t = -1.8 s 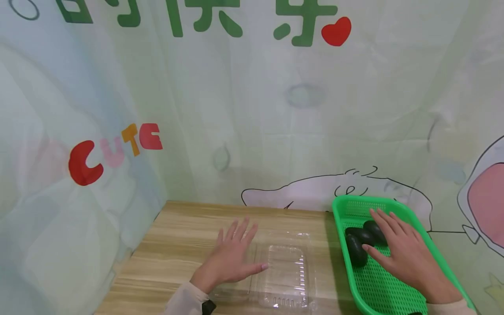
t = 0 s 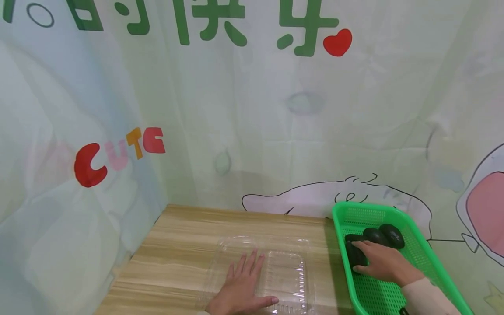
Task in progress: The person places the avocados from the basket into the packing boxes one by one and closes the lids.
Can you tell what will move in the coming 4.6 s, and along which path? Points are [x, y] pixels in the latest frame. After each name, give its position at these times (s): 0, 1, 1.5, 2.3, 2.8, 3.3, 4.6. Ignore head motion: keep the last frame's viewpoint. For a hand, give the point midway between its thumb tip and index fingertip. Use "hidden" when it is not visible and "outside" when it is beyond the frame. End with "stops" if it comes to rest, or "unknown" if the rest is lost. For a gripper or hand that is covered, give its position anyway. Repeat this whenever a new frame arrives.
dark green avocado: [355, 255] [353, 257] [353, 259] [360, 258] [367, 256] [377, 259] [350, 258]
right hand: [341, 255] [337, 257] [335, 259] [343, 259] [348, 255] [356, 253] [331, 249]

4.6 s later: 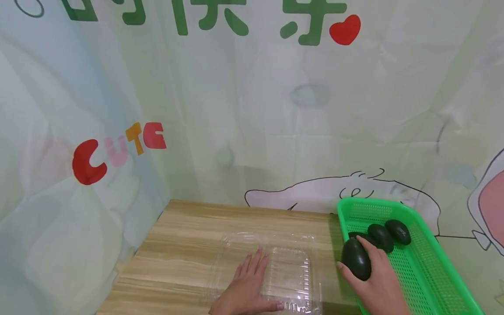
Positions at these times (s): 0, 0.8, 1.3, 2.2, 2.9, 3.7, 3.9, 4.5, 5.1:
dark green avocado: [356, 258] [295, 267] [283, 275] [275, 286] stops
right hand: [336, 248] [280, 260] [271, 269] [269, 274] [305, 262] [356, 235] [351, 233] [341, 232] [344, 236]

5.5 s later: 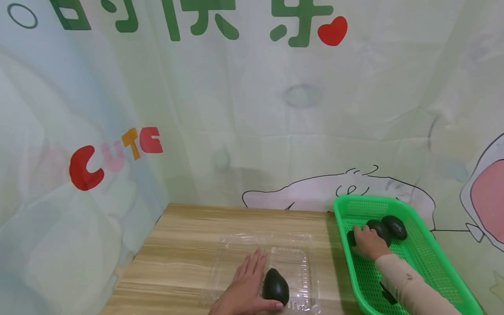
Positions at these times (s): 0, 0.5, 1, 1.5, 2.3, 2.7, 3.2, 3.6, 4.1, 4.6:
dark green avocado: [354, 238] [356, 238] [355, 239] [362, 240] [374, 243] [379, 248] [371, 258] [346, 266] [313, 274] [298, 279]

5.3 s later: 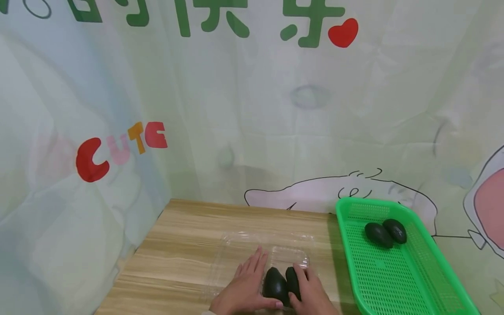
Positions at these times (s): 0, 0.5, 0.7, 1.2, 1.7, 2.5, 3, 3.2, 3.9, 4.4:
dark green avocado: [294, 283] [294, 284] [295, 285] [298, 290] stops
right hand: [281, 277] [281, 278] [280, 279] [285, 269] [307, 251] [341, 232] [348, 223] [348, 221] [355, 226] [354, 228]

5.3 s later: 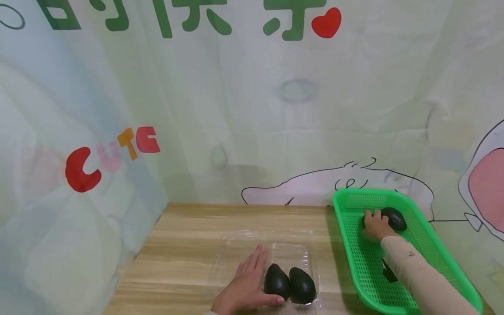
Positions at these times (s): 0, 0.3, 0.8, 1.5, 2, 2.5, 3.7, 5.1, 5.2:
dark green avocado: [374, 221] [374, 220] [369, 219] [302, 243] [287, 246] [279, 252] [280, 256] stops

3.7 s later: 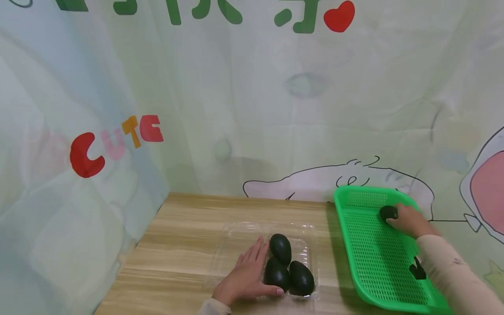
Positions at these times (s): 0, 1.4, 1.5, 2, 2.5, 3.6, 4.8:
dark green avocado: [390, 214] [387, 214] [388, 214] [387, 214] [386, 212] [387, 223] [307, 238]
right hand: [380, 212] [370, 211] [370, 211] [370, 212] [371, 210] [371, 216] [293, 232]

